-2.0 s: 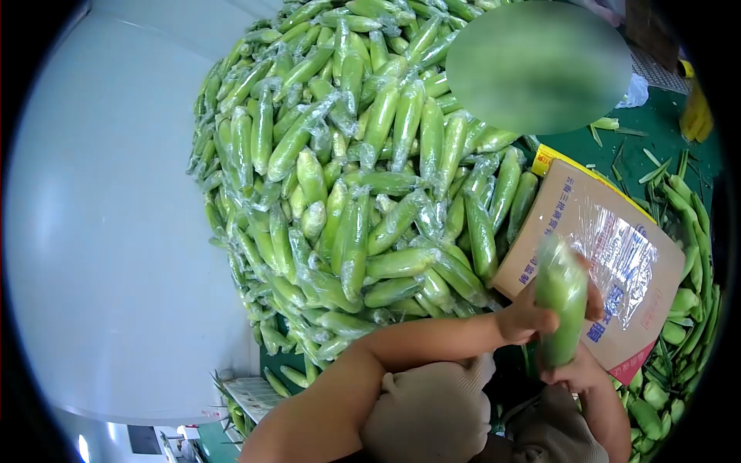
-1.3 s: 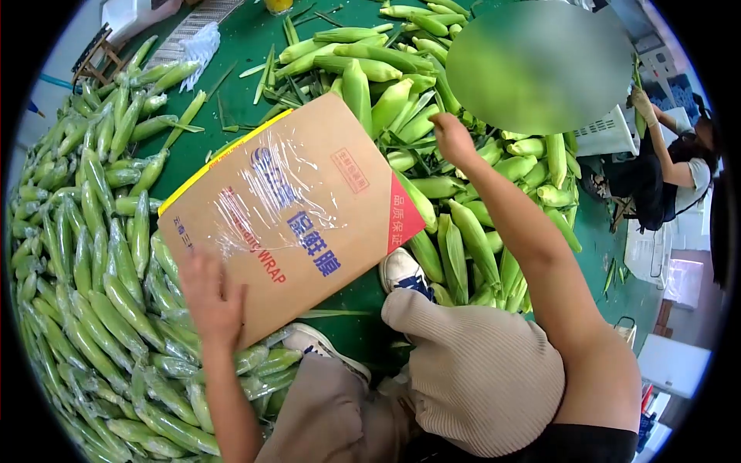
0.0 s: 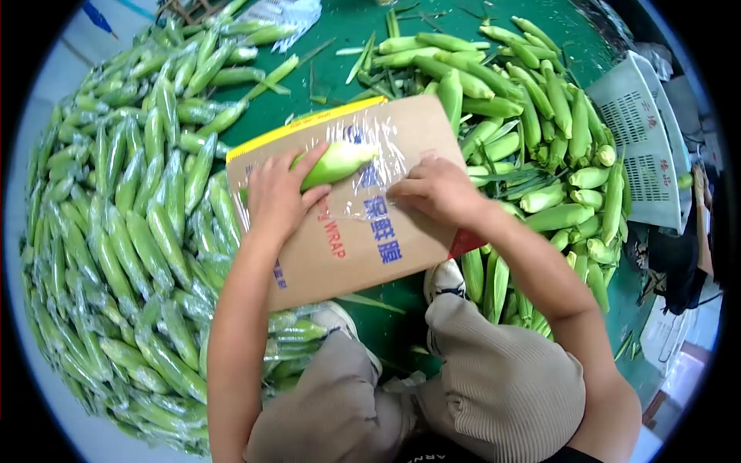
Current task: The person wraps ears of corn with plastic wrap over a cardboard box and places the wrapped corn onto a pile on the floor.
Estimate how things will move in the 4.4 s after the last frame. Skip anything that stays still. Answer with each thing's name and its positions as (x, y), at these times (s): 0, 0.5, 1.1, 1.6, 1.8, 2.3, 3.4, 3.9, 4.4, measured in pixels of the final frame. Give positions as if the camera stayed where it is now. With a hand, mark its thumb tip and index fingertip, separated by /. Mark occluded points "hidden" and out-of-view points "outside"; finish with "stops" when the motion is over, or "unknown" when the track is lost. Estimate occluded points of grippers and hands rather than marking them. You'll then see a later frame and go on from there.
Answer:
ear of corn: (318, 169) (308, 168) (327, 223) (296, 156) (305, 183) (344, 261) (255, 260) hidden hidden
left hand: (325, 189)/(325, 144) (302, 201)/(267, 157) (255, 248)/(253, 238) (275, 128)/(262, 110) (303, 197)/(303, 161) (333, 283)/(333, 248) (272, 280)/(277, 248) (190, 245)/(179, 221) (301, 255)/(288, 222)
right hand: (413, 211)/(400, 192) (335, 179)/(324, 140) (380, 233)/(362, 196) (323, 172)/(312, 132) (325, 198)/(328, 163) (308, 225)/(276, 188) (303, 276)/(300, 254) (493, 161)/(502, 157) (436, 127)/(456, 124)

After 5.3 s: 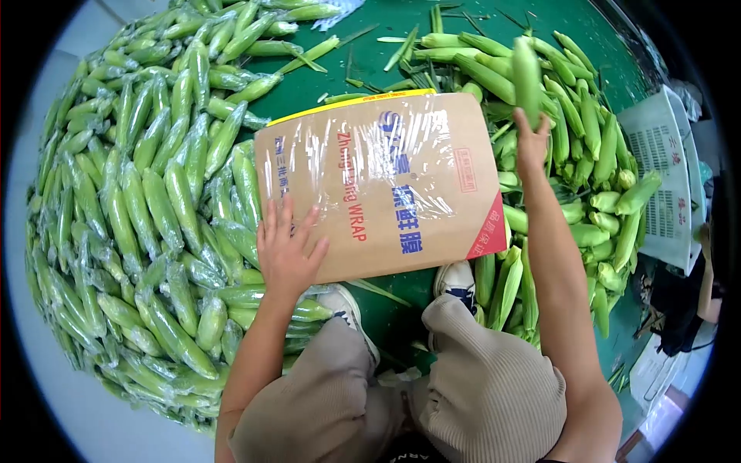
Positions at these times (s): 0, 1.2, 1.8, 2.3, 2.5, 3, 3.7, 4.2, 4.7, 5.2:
ear of corn: (527, 83) (356, 160) (333, 158) (350, 234) (351, 191) (363, 170) (391, 285) (373, 339) (300, 304) (181, 215)
left hand: (321, 241)/(313, 208) (363, 192)/(367, 148) (292, 221)/(282, 204) (335, 239)/(314, 217) (341, 195)/(327, 161) (356, 204)/(361, 169) (354, 299)/(370, 261) (348, 337)/(353, 310) (291, 327)/(273, 251) (214, 247)/(193, 226)
right hand: (511, 111)/(531, 111) (459, 188)/(455, 183) (368, 185)/(370, 144) (387, 249)/(376, 209) (367, 213)/(363, 161) (363, 208)/(358, 169) (339, 213)/(311, 172) (384, 347)/(374, 322) (368, 337)/(358, 318) (377, 315)/(362, 289)

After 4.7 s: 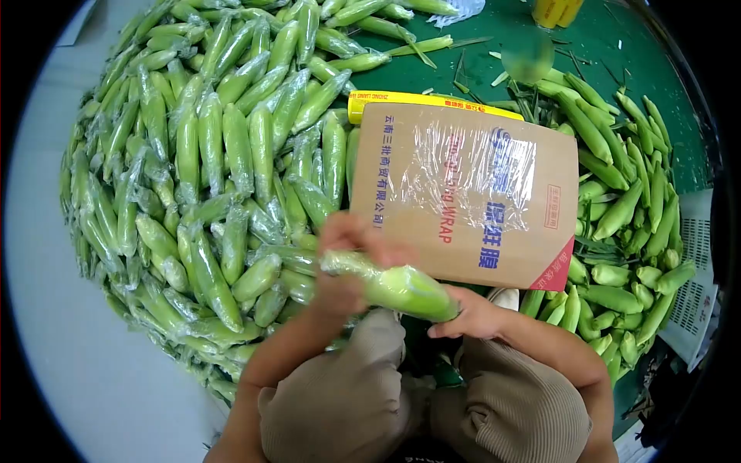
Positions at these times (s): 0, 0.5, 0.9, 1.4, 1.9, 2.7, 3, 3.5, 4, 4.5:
ear of corn: (391, 286) (265, 159) (296, 182) stops
ear of corn: (619, 211) (619, 211) (619, 208) (621, 183) (461, 163) (429, 143) (448, 162) (435, 156) (476, 199) (434, 351)
left hand: (380, 308)/(386, 226) (290, 202)/(272, 174) (322, 200)/(321, 173) (410, 221)/(418, 185) (443, 184)/(462, 144) (397, 179)/(384, 142) (365, 175)/(366, 163) (435, 109)/(430, 79) (454, 208)/(469, 175) (403, 366)/(433, 343)
right hand: (427, 334)/(420, 313) (442, 316)/(435, 287) (600, 222)/(610, 226) (612, 216)/(636, 205) (509, 207)/(513, 152) (467, 178)/(474, 138) (484, 202)/(487, 163) (456, 190)/(468, 146) (460, 147)/(446, 121) (439, 297)/(418, 249)

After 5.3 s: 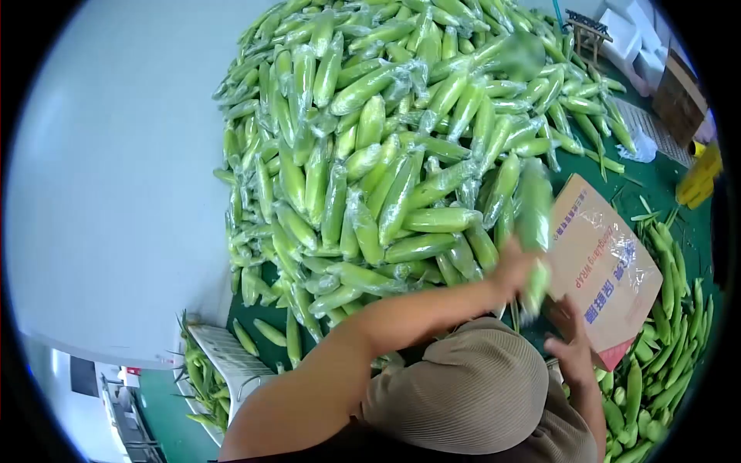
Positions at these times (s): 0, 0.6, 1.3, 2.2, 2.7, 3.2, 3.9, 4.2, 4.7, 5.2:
cardboard box: (602, 269) (602, 269) (600, 269) (585, 272) (585, 272) (585, 272) (585, 272) (594, 263) stops
ear of corn: (646, 382) (646, 389) (642, 251) (626, 224) (622, 223) (609, 259) (597, 265) (600, 294) (590, 298) (580, 302)
left hand: (532, 240)/(533, 214) (557, 247)/(563, 231) (589, 221)/(601, 194) (610, 229)/(623, 210) (575, 202)/(575, 199) (597, 265)/(605, 238) (576, 251)/(602, 236) (575, 291)/(592, 276) unknown
right hand: (551, 340)/(568, 295) (630, 375)/(634, 374) (644, 287)/(659, 268) (625, 248)/(638, 237) (619, 259)/(634, 253) (601, 280)/(623, 258) (598, 236)/(599, 230) (583, 250)/(588, 219) unknown

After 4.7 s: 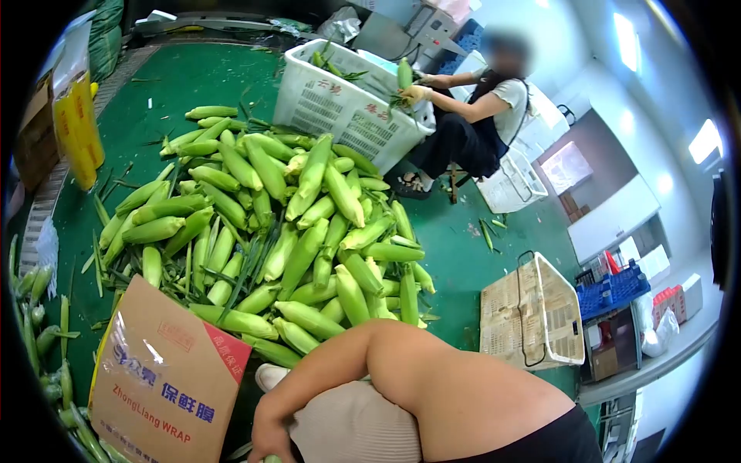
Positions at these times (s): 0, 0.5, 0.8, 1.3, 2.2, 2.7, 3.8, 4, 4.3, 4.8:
cardboard box: (166, 380) (166, 380) (166, 380) (166, 380) (166, 380) (166, 380) (170, 384) (169, 384) (169, 387) (164, 395)
ear of corn: (202, 442) (214, 455) (222, 462) outside hidden hidden hidden hidden hidden hidden
ear of corn: (234, 321) (234, 321) (234, 321) (234, 321) (234, 321) (234, 321) (234, 321) (179, 278) (139, 255) (105, 393)

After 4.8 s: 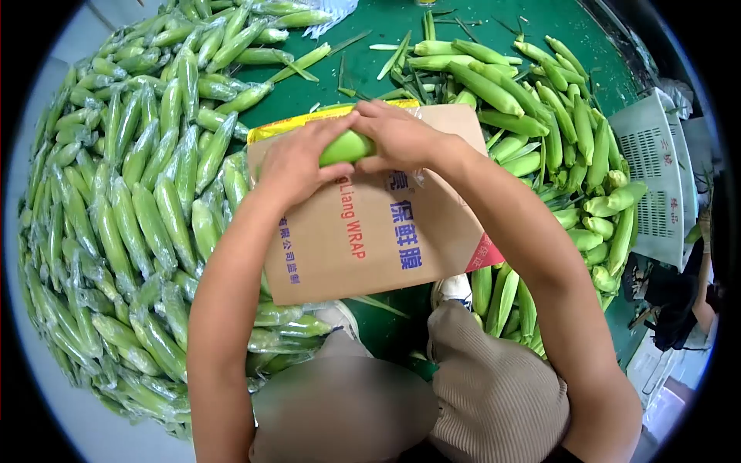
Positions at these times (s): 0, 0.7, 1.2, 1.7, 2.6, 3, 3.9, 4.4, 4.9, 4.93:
cardboard box: (373, 205) (373, 205) (373, 205) (373, 205) (373, 205) (373, 205) (373, 205) (373, 205) (373, 205) (359, 193)
ear of corn: (344, 147) (352, 152) (305, 155) (303, 186) (305, 179) (350, 195) (375, 365) (189, 337) hidden hidden
left hand: (347, 170)/(349, 122) (353, 185)/(356, 129) (263, 186)/(256, 178) (277, 195)/(275, 188) (293, 128)/(287, 109) (351, 211)/(346, 172) (350, 388)/(371, 347) (308, 297)/(284, 246) (222, 244)/(201, 225) (260, 249)/(236, 224)
right hand: (363, 168)/(344, 124) (357, 176)/(358, 134) (368, 171)/(366, 131) (382, 180)/(380, 139) (349, 181)/(352, 142) (354, 211)/(361, 179) (405, 380)/(380, 353) (320, 256)/(316, 256) (504, 197)/(500, 182) (516, 196)/(518, 181)

